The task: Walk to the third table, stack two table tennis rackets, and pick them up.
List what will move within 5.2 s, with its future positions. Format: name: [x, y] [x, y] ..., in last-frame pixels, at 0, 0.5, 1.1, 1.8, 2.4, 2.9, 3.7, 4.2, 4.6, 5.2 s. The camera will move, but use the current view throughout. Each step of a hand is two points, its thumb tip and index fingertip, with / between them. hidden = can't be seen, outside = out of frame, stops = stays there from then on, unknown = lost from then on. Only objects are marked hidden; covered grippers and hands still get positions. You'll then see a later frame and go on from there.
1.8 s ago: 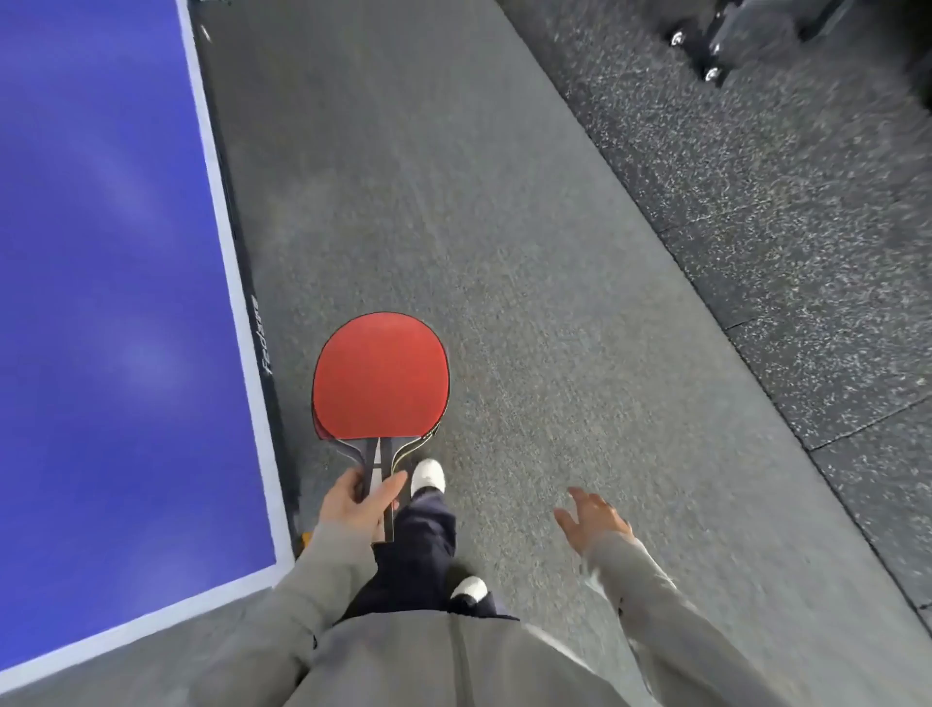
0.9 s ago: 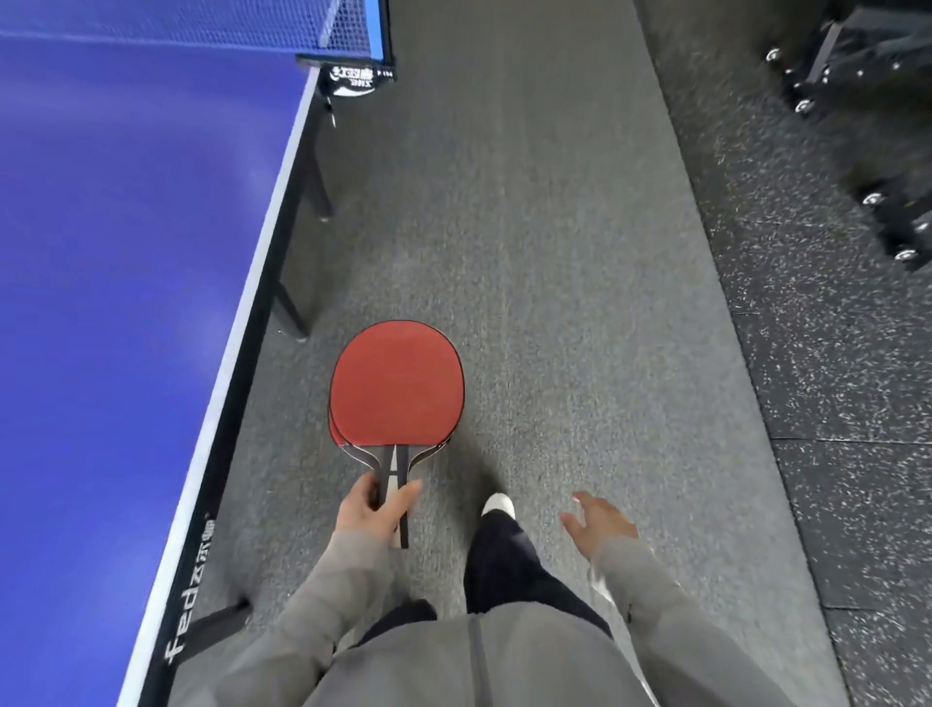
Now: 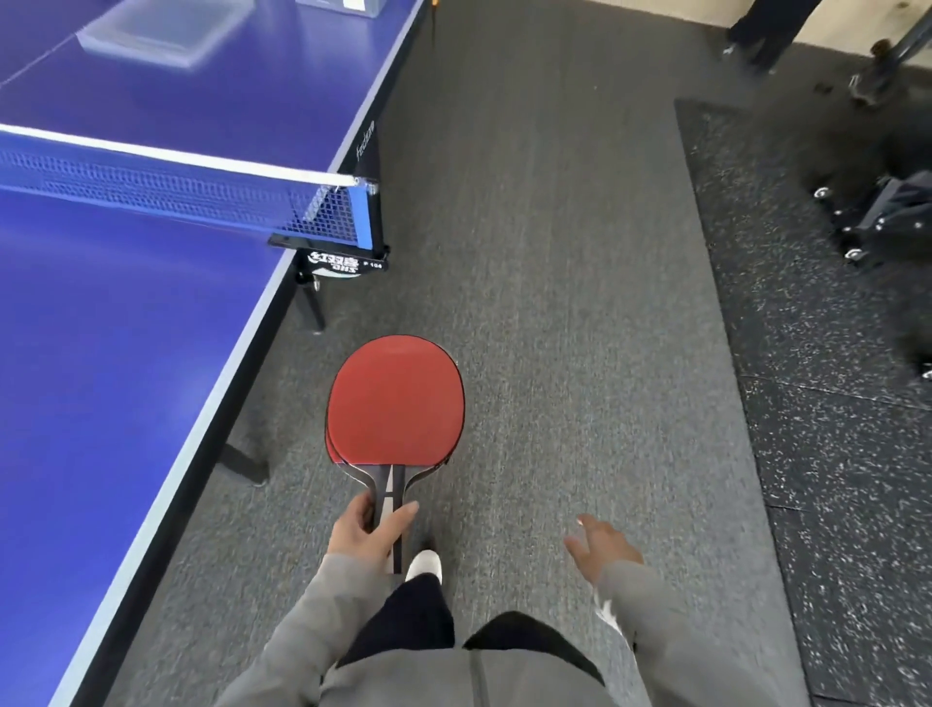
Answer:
stacked pair of red table tennis rackets: [395, 426] [456, 285] [458, 174] [337, 102] [249, 126] [196, 155] [199, 169] stops
left hand: [414, 502]/[405, 503] [477, 330]/[470, 330] [491, 203]/[486, 203] [380, 99]/[378, 118] [305, 123]/[305, 129] [239, 143]/[248, 155] [241, 154]/[240, 177] [242, 152]/[242, 175] [270, 159]/[251, 188] [329, 41]/[287, 41]
right hand: [566, 534]/[578, 514] [569, 363]/[575, 361] [562, 231]/[565, 233] [466, 136]/[465, 140] [352, 91]/[343, 94] [286, 106]/[269, 100] [287, 124]/[262, 111] [287, 119]/[260, 106] [299, 100]/[277, 88] [374, 32]/[359, 15]

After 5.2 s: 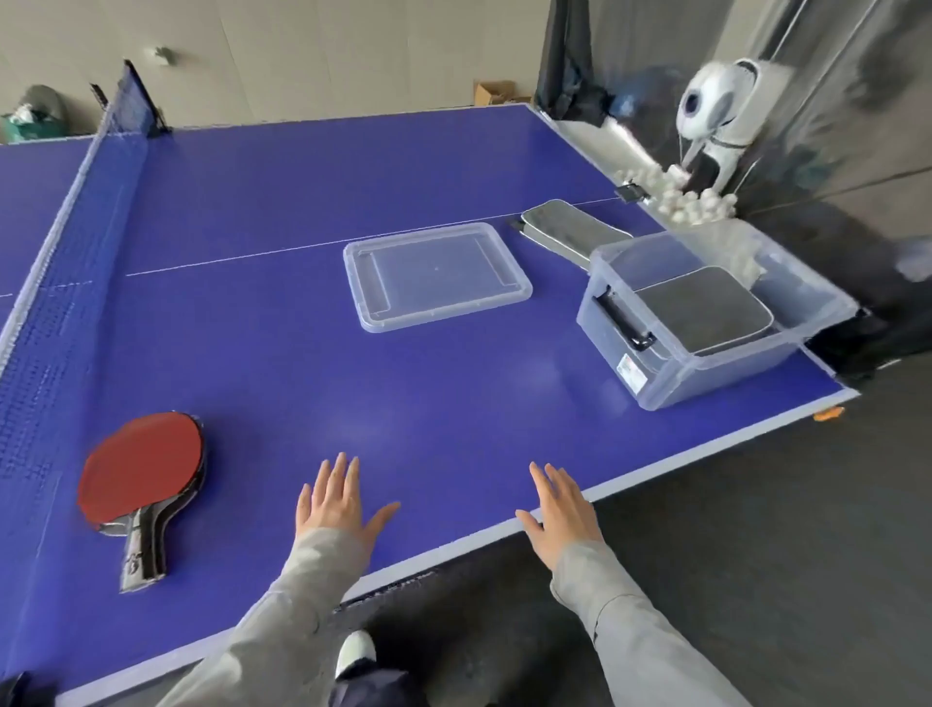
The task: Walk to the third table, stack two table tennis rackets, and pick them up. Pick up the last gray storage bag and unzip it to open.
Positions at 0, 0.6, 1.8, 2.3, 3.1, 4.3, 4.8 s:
gray zippered storage bag with white piping: [574, 233] [574, 233] [574, 233] [574, 233] [577, 217] [394, 357] [403, 387]
left hand: [395, 491]/[349, 446] [636, 383]/[598, 334] [622, 248]/[586, 241] [606, 243]/[589, 264] [604, 245]/[582, 264] [363, 328]/[328, 314] [395, 359]/[364, 325]
right hand: [517, 505]/[533, 456] [750, 451]/[778, 412] [689, 229]/[688, 211] [629, 224]/[636, 224] [610, 209]/[621, 204] [447, 279]/[440, 261] [376, 297]/[376, 304]

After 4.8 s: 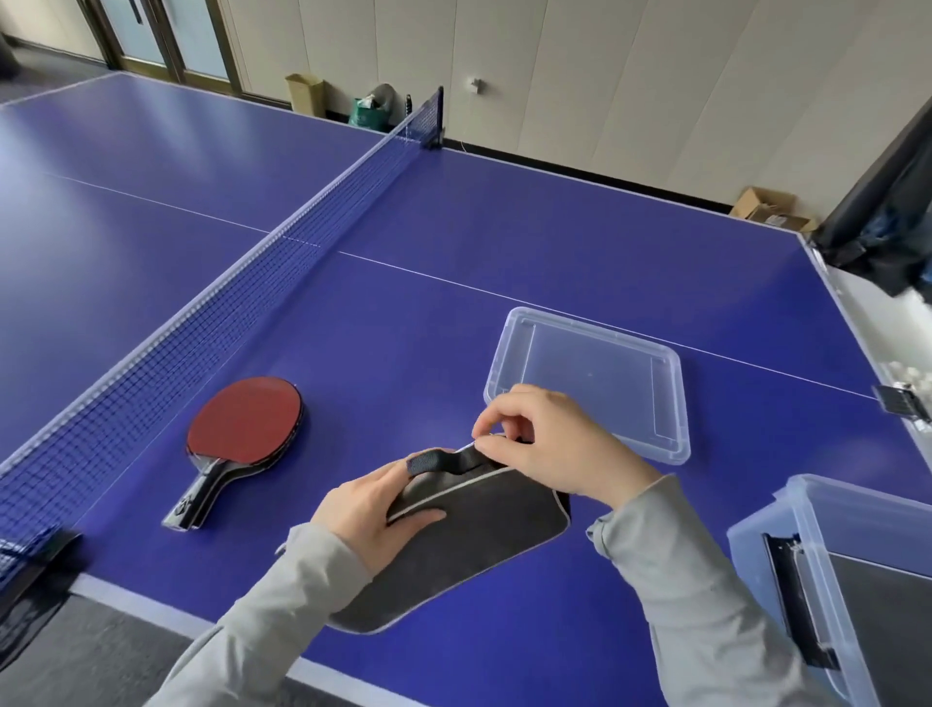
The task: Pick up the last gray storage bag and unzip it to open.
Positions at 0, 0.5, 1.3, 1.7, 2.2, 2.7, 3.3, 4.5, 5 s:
gray zippered storage bag with white piping: [454, 536] [461, 556] [460, 498] [477, 458] [458, 422] [429, 407] [464, 452] [460, 518] [447, 532]
left hand: [452, 521]/[448, 452] [458, 522]/[462, 460] [405, 430]/[398, 406] [406, 409]/[382, 394] [386, 397]/[353, 403] [373, 406]/[342, 426] [407, 405]/[397, 398] [351, 518]/[356, 479] [336, 527]/[334, 496]
right hand: [476, 433]/[472, 438] [533, 429]/[539, 431] [583, 454]/[582, 458] [594, 514]/[594, 517] [546, 523]/[545, 526] [459, 514]/[457, 515] [576, 458]/[550, 460] [564, 568]/[571, 550] [552, 602]/[573, 597]

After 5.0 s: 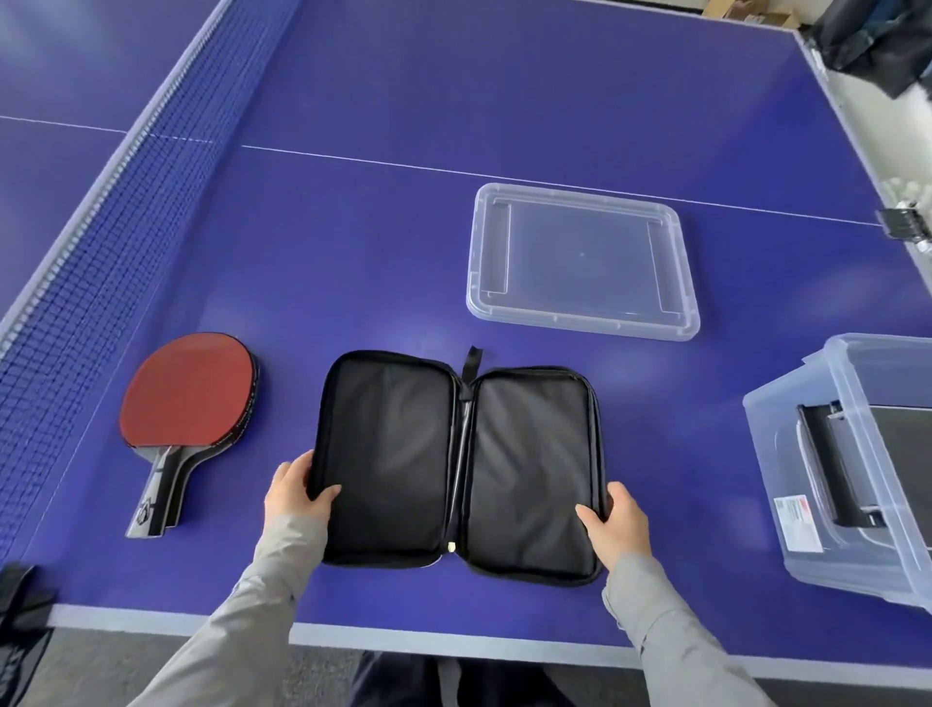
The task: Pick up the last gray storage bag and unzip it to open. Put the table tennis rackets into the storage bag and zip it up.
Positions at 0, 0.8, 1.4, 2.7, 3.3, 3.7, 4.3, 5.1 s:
stacked pair of red table tennis rackets: [184, 414] [184, 414] [188, 412] [526, 443] [528, 444] [533, 451] [533, 451] hidden
gray zippered storage bag with white piping: [459, 466] [454, 467] [454, 467] [454, 467] [454, 467] [454, 467] [464, 465] [533, 467]
left hand: [335, 489]/[322, 456] [256, 491]/[204, 463] [189, 493]/[166, 494] [531, 523]/[508, 516] [537, 528]/[511, 520] [466, 516]/[415, 507] [360, 543]/[338, 507] [537, 500]/[503, 467]
right hand: [579, 508]/[598, 498] [572, 516]/[604, 487] [570, 525]/[604, 491] [590, 570]/[613, 528] [595, 559]/[615, 523] [606, 527]/[609, 522] [611, 522]/[605, 517] [592, 480]/[606, 483]

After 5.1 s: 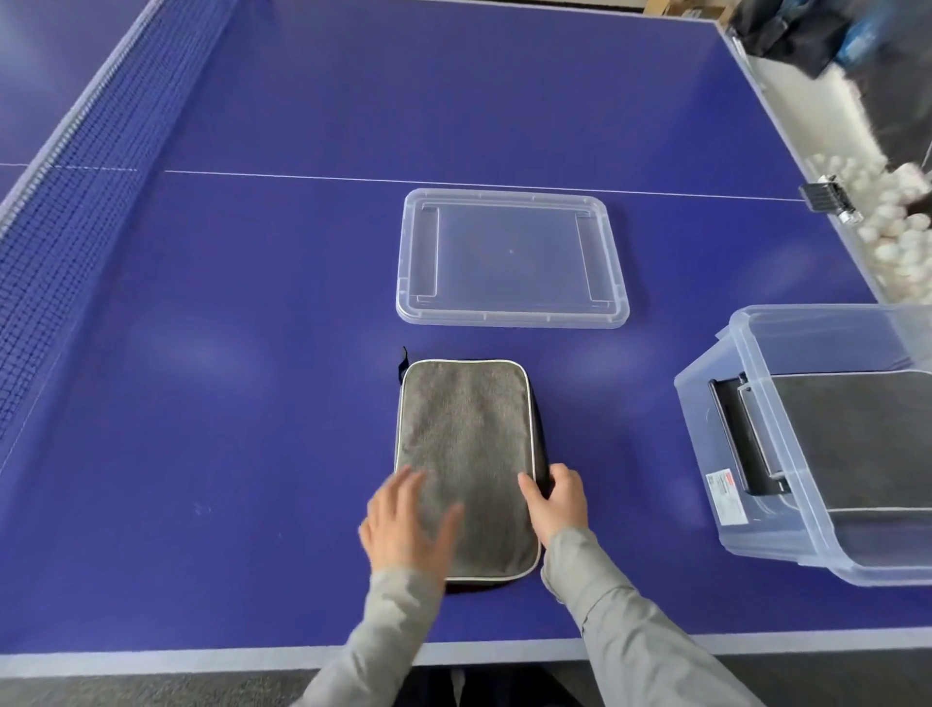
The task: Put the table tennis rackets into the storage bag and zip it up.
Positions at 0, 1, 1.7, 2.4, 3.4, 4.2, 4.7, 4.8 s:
gray zippered storage bag with white piping: [469, 466] [485, 481] [439, 402] [442, 406] [459, 434] [431, 461] [415, 457] [413, 456]
left hand: [457, 499]/[425, 469] [468, 465]/[441, 449] [424, 412]/[398, 436] [425, 415]/[398, 427] [415, 460]/[395, 389] [401, 484]/[393, 399] [407, 465]/[412, 390] [407, 460]/[415, 385]
right hand: [520, 474]/[538, 475] [550, 472]/[550, 439] [485, 501]/[509, 500] [566, 485]/[576, 490] [569, 399]/[564, 395] [569, 336]/[566, 329] [510, 342]/[503, 345] [494, 349]/[487, 351]

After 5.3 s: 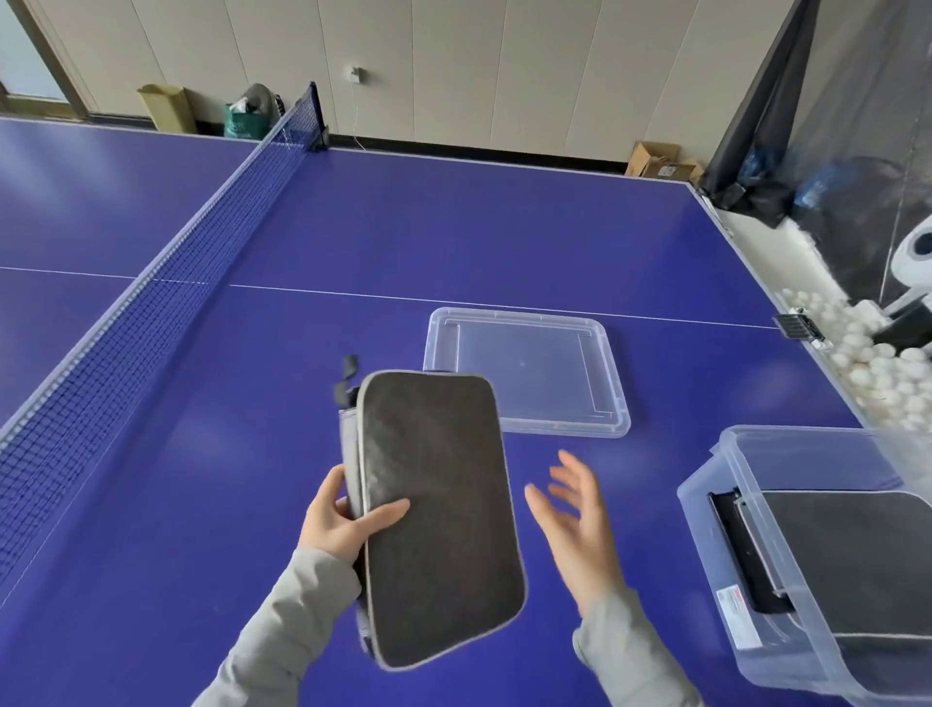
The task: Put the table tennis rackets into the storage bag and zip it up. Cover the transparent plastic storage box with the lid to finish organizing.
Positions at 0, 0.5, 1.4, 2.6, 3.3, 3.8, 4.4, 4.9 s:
gray zippered storage bag with white piping: [437, 516] [438, 451] [589, 516] [836, 546] [831, 550] [847, 535] stops
left hand: [413, 515]/[382, 477] [422, 484]/[402, 460] [478, 505]/[473, 442] [862, 581]/[780, 516] [850, 583]/[758, 526] outside/[807, 467] [463, 423]/[410, 409] [452, 390]/[416, 391]
right hand: [521, 490]/[551, 454] [516, 497]/[547, 477] [735, 558]/[719, 514] outside outside outside [650, 382]/[666, 359] [609, 398]/[632, 394]

